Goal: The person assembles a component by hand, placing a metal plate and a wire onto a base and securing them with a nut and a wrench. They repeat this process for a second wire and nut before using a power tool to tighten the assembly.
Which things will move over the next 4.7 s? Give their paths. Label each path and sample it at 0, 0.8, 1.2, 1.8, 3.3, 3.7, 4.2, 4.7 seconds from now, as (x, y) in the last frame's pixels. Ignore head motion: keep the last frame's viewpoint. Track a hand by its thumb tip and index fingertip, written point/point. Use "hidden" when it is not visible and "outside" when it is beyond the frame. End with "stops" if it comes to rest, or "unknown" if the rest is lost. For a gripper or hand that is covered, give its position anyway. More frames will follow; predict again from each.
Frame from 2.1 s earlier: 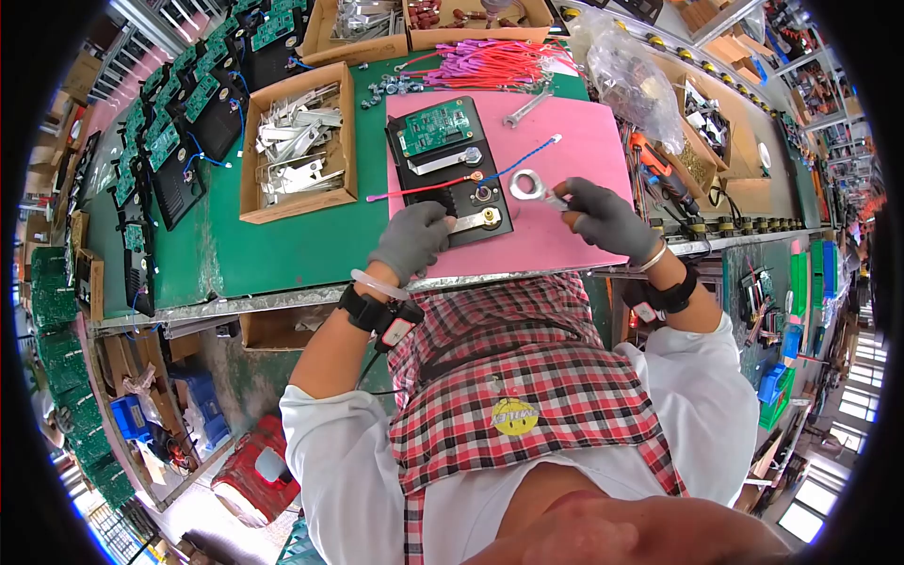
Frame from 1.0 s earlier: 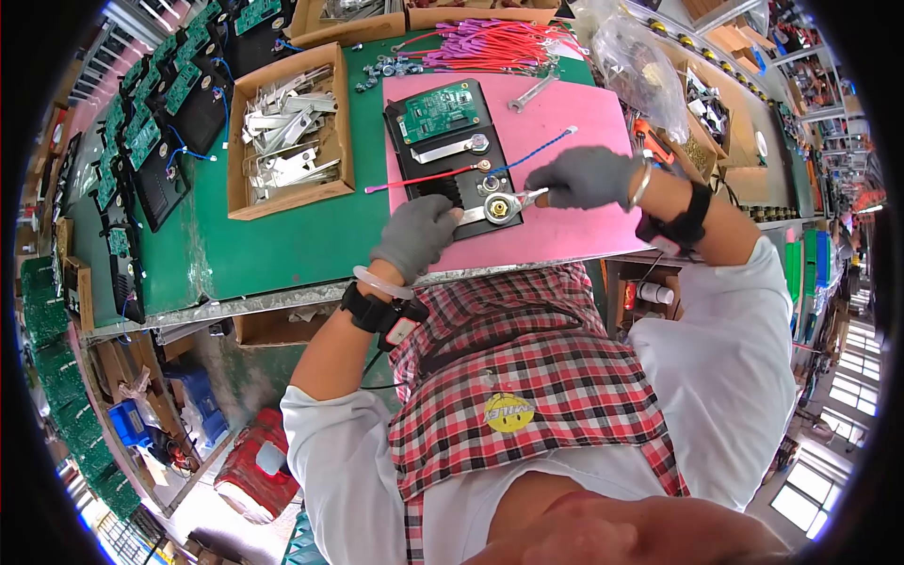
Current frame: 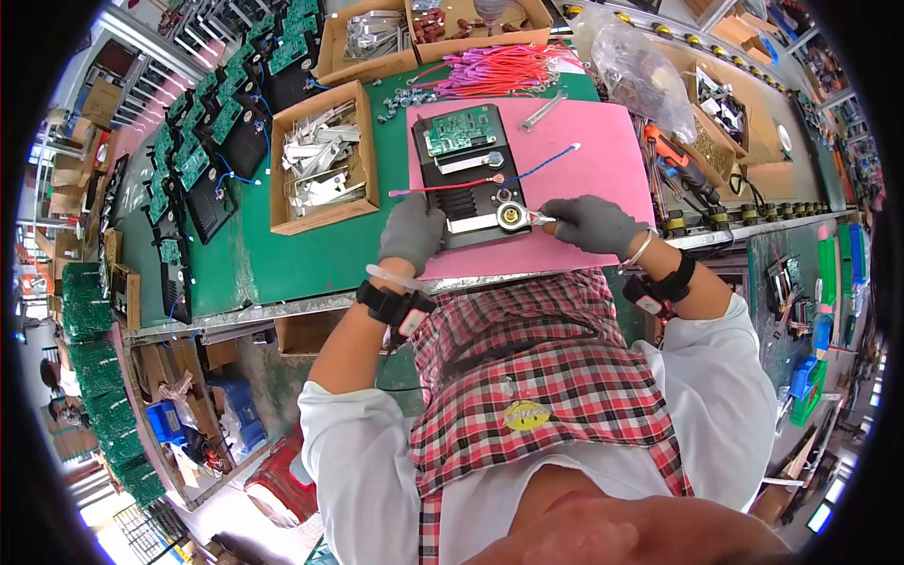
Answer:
large silver ratchet wrench: (557, 219) (563, 246) (564, 241) (601, 184) stops
black panel with green circuit board: (470, 175) (478, 176) (469, 182) (474, 195) (485, 193) (487, 209) (488, 216) (433, 180)
multicolored ribbon cable: hidden hidden hidden hidden (513, 219) (519, 231) (503, 238) (452, 208)
left hand: (442, 210)/(426, 210) (481, 260)/(464, 232) (466, 267)/(447, 227) (461, 275)/(452, 235) (491, 256)/(473, 233) (486, 287)/(474, 245) (486, 295)/(484, 262) (445, 261)/(424, 232)
right hand: (548, 226)/(547, 216) (553, 245)/(559, 244) (567, 252)/(569, 237) (655, 138)/(650, 131) (495, 150)/(488, 147) (503, 162)/(501, 134) (496, 175)/(494, 136) (549, 159)/(545, 120)

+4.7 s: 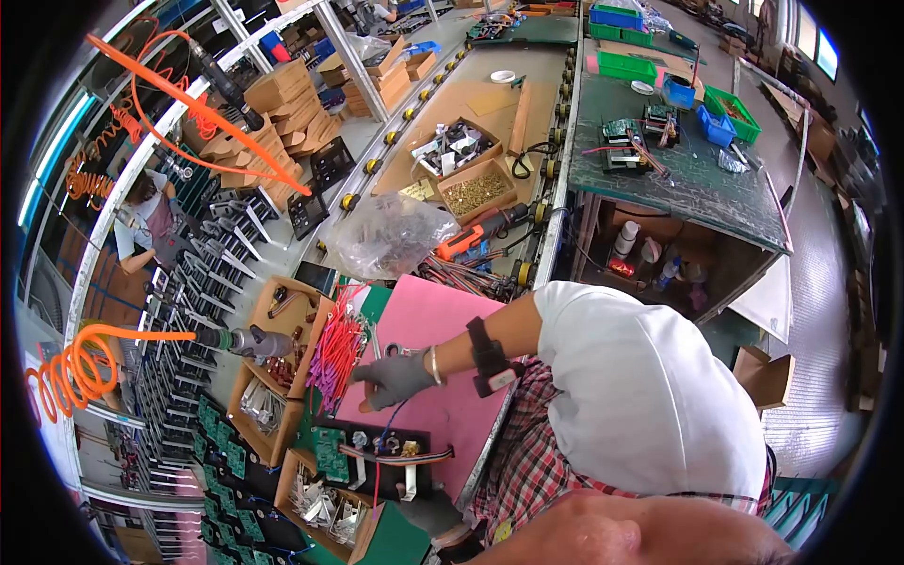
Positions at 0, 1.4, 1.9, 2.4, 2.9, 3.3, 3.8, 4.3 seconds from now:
black panel with green circuit board: (371, 459) (714, 166) hidden hidden hidden hidden hidden hidden
black panel with green circuit board: (288, 564) (288, 564) (288, 564) outside outside (329, 511) (399, 443) (399, 443)
left hand: (429, 481)/(398, 484) (477, 407)/(475, 398) (321, 512)/(320, 511) outside outside (334, 549)/(315, 543) (347, 482)/(341, 480) (270, 426)/(267, 429)
right hand: (369, 420)/(357, 391) (715, 180)/(712, 163) (681, 127)/(692, 106) (403, 301)/(382, 299) (322, 424)/(319, 415) (312, 408)/(309, 400) (438, 383)/(435, 375) (437, 378)/(433, 371)

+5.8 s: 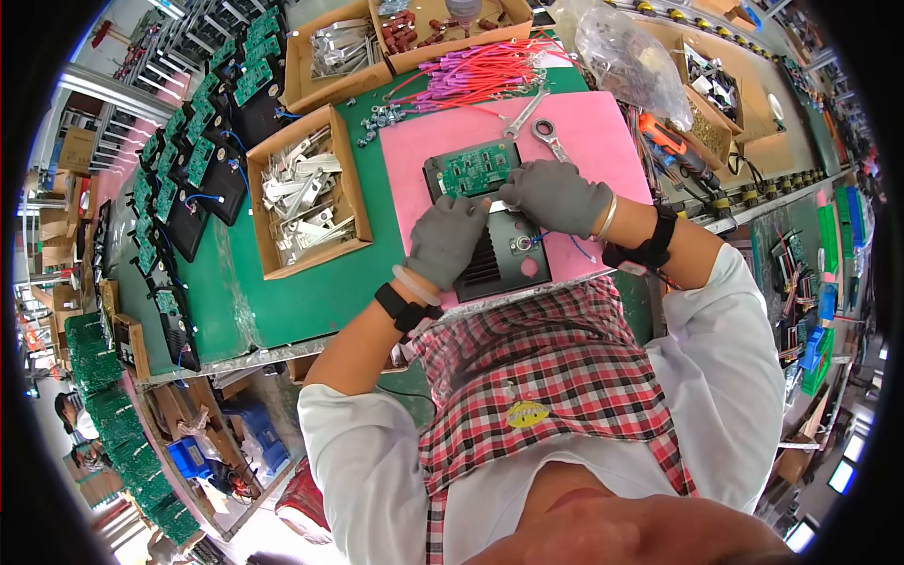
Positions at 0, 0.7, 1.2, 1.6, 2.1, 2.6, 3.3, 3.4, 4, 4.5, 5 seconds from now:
gray and green pneumatic driver: (463, 8) (463, 8) (463, 8) outside outside (585, 112) (573, 125) (573, 133) (577, 138) (569, 7) (448, 10)
left hand: (465, 224)/(485, 201) (469, 222)/(483, 201) (470, 223)/(484, 201) (467, 227)/(486, 203) (469, 225)/(486, 202) (471, 221)/(484, 200) (472, 221)/(485, 199) (473, 221)/(483, 199) (474, 221)/(482, 202) (481, 228)/(480, 205) (476, 231)/(454, 214)
right hand: (524, 208)/(512, 198) (508, 217)/(531, 203) (514, 211)/(525, 191) outside (546, 50)/(524, 8) (534, 163)/(513, 101) (517, 176)/(504, 121) (511, 181)/(502, 128) (513, 180)/(508, 134) (514, 64)/(509, 25) (498, 121)/(504, 78)

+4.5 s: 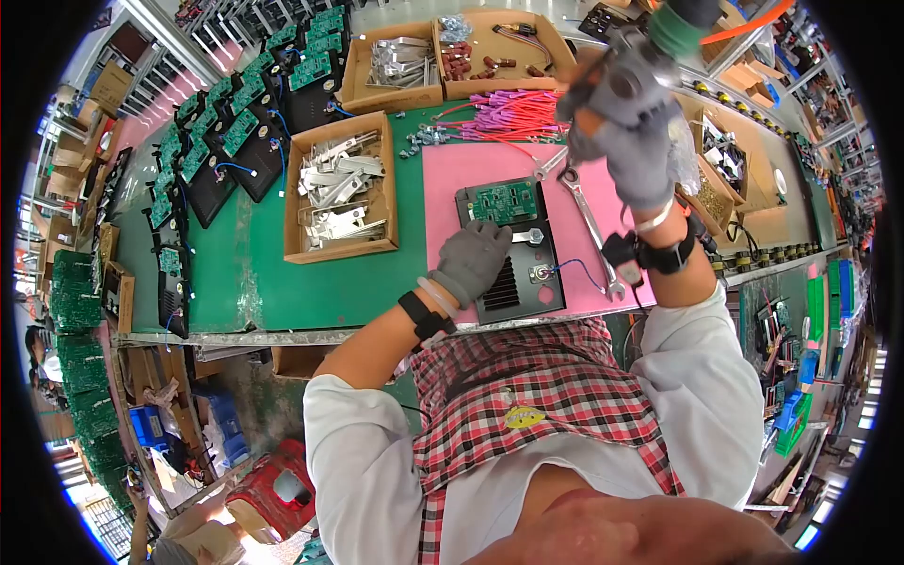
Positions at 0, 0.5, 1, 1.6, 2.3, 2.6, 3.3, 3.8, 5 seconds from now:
black panel with green circuit board: (511, 247) (512, 248) (508, 251) (504, 256) (500, 262) (509, 250) stops
gray and green pneumatic driver: (630, 81) (566, 84) stops
left hand: (500, 253)/(503, 233) (496, 256)/(478, 237) (498, 248)/(482, 237) (494, 253)/(485, 242) (491, 254)/(476, 243) (496, 248)/(483, 240) (470, 267)/(461, 257) (475, 274)/(467, 266) (551, 275)/(547, 257)
right hand: (576, 114)/(578, 82) (536, 160)/(548, 123) (505, 211)/(498, 188) (508, 208)/(498, 187) (602, 161)/(591, 143) (601, 194)/(595, 182) (582, 191)/(576, 188) (554, 70)/(549, 65) (561, 261)/(560, 264)

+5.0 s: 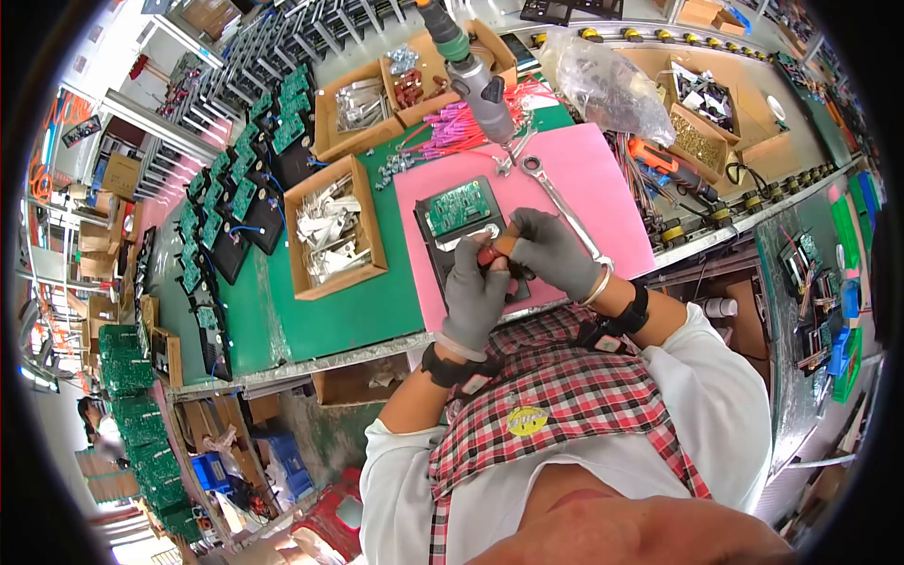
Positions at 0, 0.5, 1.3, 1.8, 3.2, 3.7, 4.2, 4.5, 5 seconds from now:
red terminal post: (487, 256) (494, 256) (509, 230) (511, 222) (515, 208) (495, 230) (487, 251) (480, 253) (457, 288)
red insulating cap: hidden hidden hidden hidden (519, 205) (498, 226) (509, 223) (515, 222) (524, 220)
left hand: (501, 258)/(493, 242) (500, 253)/(509, 248) (506, 221)/(518, 238) (515, 221)/(530, 226) (512, 203)/(522, 214) (483, 224)/(497, 245) (478, 244)/(499, 251) (471, 249)/(491, 254) (445, 283)/(459, 291)
right hand: (503, 242)/(507, 245) (502, 244)/(509, 235) (519, 228)/(524, 214) (522, 221)/(520, 203) (536, 196)/(527, 192) (538, 193)/(527, 180) (506, 255)/(500, 244) (502, 258)/(493, 246) (526, 228)/(525, 219)

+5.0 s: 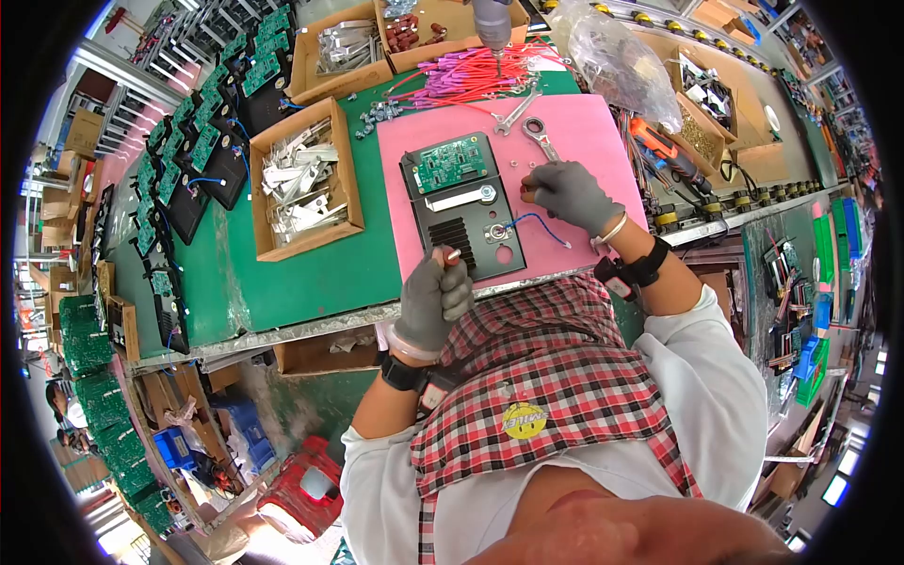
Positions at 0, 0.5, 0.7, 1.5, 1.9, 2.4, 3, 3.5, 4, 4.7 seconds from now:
black panel with green circuit board: (463, 208) (452, 212) (448, 212) (440, 238) (436, 242) stops
flat metal strip: (460, 199) (448, 201) (445, 201) (434, 217) (428, 220) (415, 222) (419, 218) stops
red terminal post: (452, 256) (465, 311) (465, 310) hidden hidden hidden hidden (452, 245) (452, 244) hidden
red insulating cap: (527, 185) (508, 193) (500, 196) (459, 214) (448, 223) (448, 240) (451, 242) (452, 243) (452, 243) hidden
silver bolt: (487, 194) (477, 200) (474, 203) hidden hidden hidden hidden (453, 222) (453, 221) hidden
left hand: (438, 249)/(455, 259) (458, 310)/(453, 329) (458, 309)/(451, 327) (455, 254)/(471, 251) (474, 279)/(475, 275) (446, 265)/(458, 275) (445, 260)/(463, 264) (437, 254)/(454, 263) (449, 254)/(456, 273) (442, 252)/(458, 259)
right hand: (530, 195)/(527, 185) (483, 233)/(477, 231) (466, 241)/(459, 239) (467, 205)/(453, 221) (453, 215)/(443, 231) (460, 235)/(448, 232) (462, 244)/(458, 235) (501, 247)/(495, 241) (501, 242)/(499, 234) (458, 238)/(458, 230)

